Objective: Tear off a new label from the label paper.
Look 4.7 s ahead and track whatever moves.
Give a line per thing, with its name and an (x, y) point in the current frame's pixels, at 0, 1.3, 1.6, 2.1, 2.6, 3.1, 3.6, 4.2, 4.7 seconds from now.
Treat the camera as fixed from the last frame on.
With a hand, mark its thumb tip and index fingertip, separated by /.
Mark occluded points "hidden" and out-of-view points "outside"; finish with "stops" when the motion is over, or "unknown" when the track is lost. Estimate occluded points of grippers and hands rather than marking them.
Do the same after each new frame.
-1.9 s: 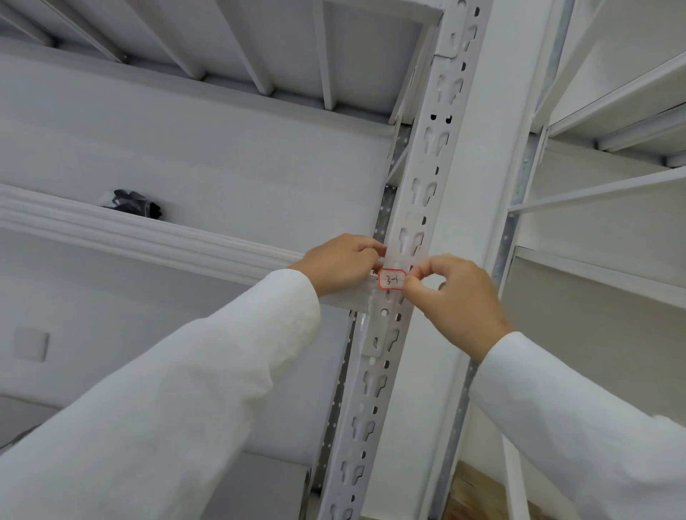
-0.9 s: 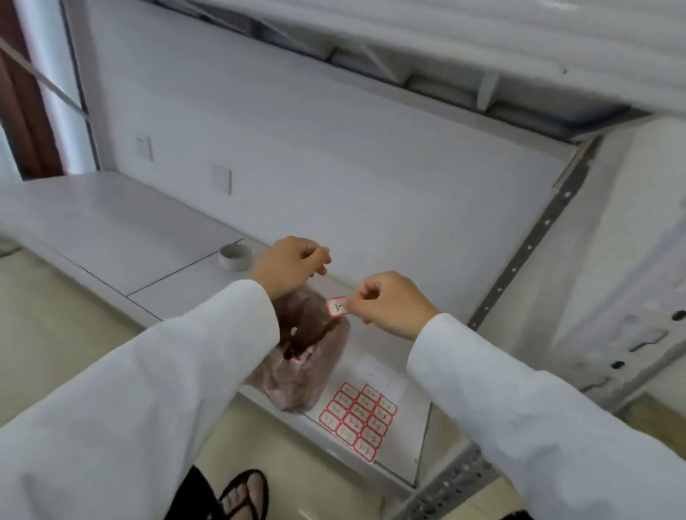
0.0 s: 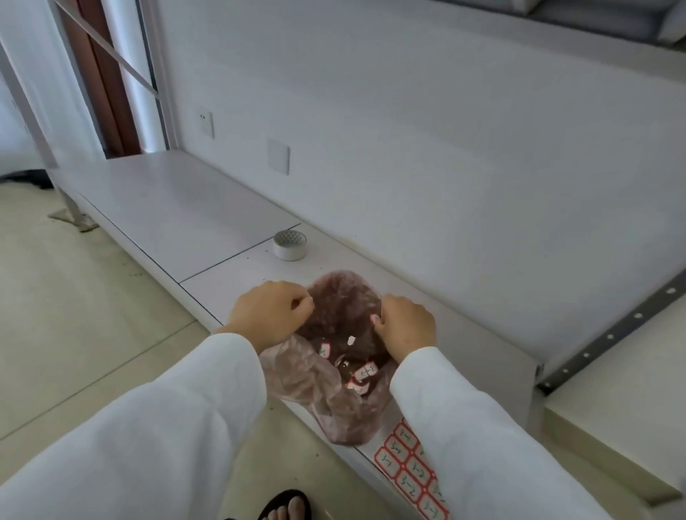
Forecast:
sheet of red-bordered labels: (413, 466) (413, 466) (443, 456) (505, 405) (488, 373) (495, 380) (483, 398) (480, 400) (491, 391)
red-bordered label marked 3-2: hidden hidden hidden hidden (531, 327) (542, 335) (516, 345) (511, 342) (529, 332)
left hand: (308, 297)/(303, 315) (386, 308)/(379, 327) (380, 304)/(372, 322) (514, 353)/(476, 271) (478, 286)/(474, 308) (490, 285)/(481, 291) (481, 282)/(476, 308) (479, 277)/(471, 303) (472, 271)/(467, 305)
right hand: (376, 308)/(386, 309) (418, 440)/(460, 379) (454, 427)/(455, 404) (498, 333)/(495, 348) (509, 319)/(506, 295) (496, 325)/(506, 303) (495, 311)/(495, 316) (470, 329)/(486, 307) (492, 312)/(491, 303)

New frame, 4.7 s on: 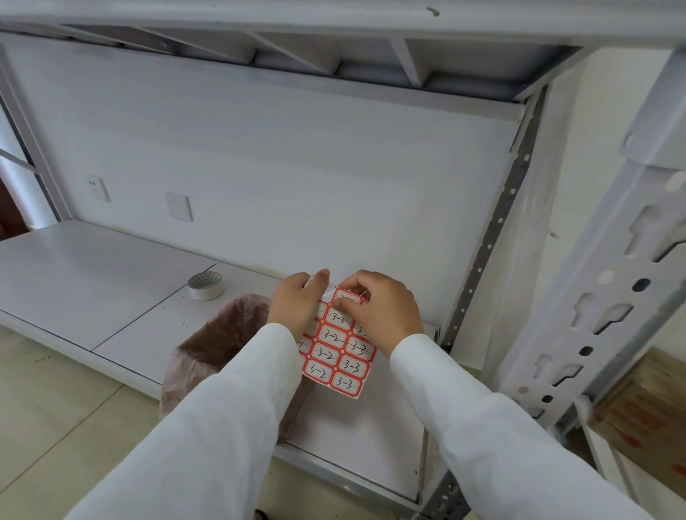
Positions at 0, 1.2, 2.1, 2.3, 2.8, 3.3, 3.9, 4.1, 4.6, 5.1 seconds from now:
sheet of red-bordered labels: (338, 345) (339, 354) (338, 360) (340, 365) (337, 361) (372, 368) (374, 398) (380, 425) stops
red-bordered label marked 3-2: (349, 297) (346, 309) (345, 313) (348, 317) (349, 309) (375, 293) (375, 298) (377, 297) (377, 295) (407, 273)
left hand: (321, 266)/(325, 292) (332, 282)/(332, 307) (332, 284)/(328, 306) (336, 287)/(334, 311) (331, 297)/(325, 319) (344, 315)/(339, 333) (338, 352)/(338, 339) (346, 347)/(343, 334) (353, 268)/(357, 277) (399, 257)/(403, 256)
right hand: (336, 291)/(339, 286) (340, 301)/(340, 306) (341, 301)/(338, 301) (342, 298)/(343, 301) (349, 289)/(350, 299) (385, 278)/(378, 279) (389, 284)/(379, 289) (388, 285)/(377, 289) (398, 277)/(376, 292) (428, 222)/(402, 252)

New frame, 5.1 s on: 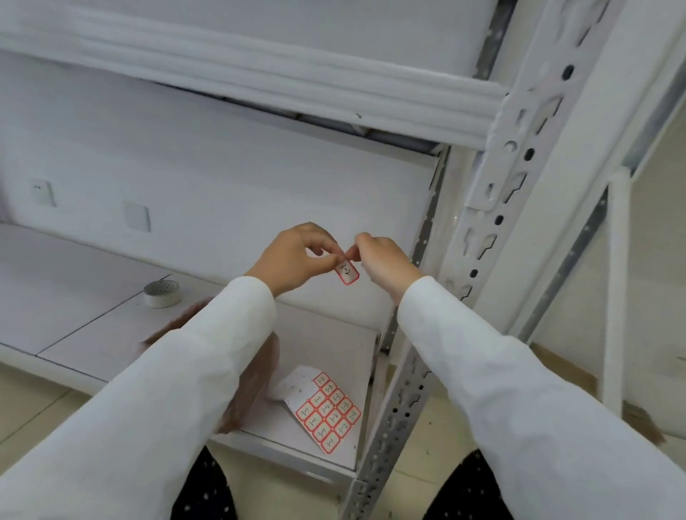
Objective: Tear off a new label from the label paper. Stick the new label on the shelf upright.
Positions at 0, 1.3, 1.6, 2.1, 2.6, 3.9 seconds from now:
red-bordered label marked 3-2: (346, 271) (612, 36) (582, 61) (568, 64) stops
left hand: (341, 260)/(344, 260) (538, 20)/(535, 16) (506, 54)/(535, 76) (524, 55)/(510, 95) (583, 27)/(536, 83) (549, 20)/(518, 90)
right hand: (361, 236)/(343, 256) (631, 31)/(635, 49) (627, 46)/(593, 79) (615, 49)/(590, 69) (614, 51)/(585, 71) (594, 62)/(583, 88)

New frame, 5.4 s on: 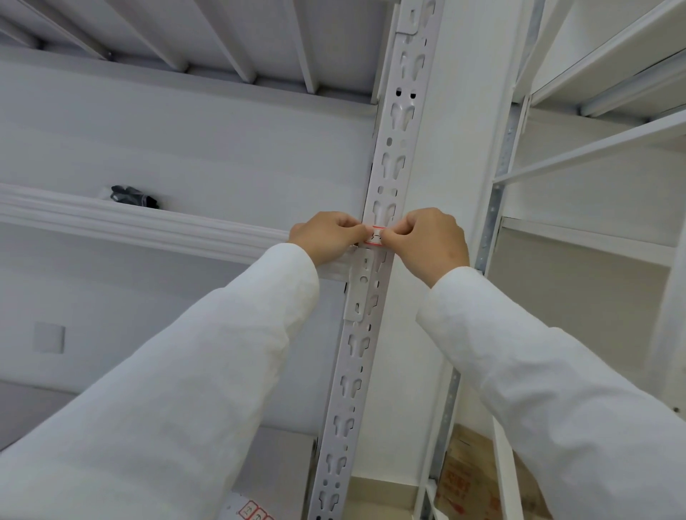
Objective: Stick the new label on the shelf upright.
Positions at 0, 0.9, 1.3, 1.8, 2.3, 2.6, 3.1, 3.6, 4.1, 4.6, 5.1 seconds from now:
left hand: (372, 226)/(366, 241) (376, 219)/(368, 236) (378, 249)/(373, 240) (368, 234)/(368, 237) (368, 226)/(366, 239) (365, 239)/(368, 233) (366, 240)/(368, 234) (366, 241)/(367, 234) (365, 230)/(369, 237) (365, 230)/(369, 237) (364, 245)/(369, 234)
right hand: (383, 229)/(391, 246) (389, 226)/(376, 244) (376, 248)/(371, 242) (379, 246)/(373, 246) (388, 229)/(378, 247) (381, 245)/(373, 243) (384, 247)/(375, 250) (387, 245)/(378, 256) (376, 227)/(381, 251) (380, 245)/(380, 251) (417, 265)/(409, 259)

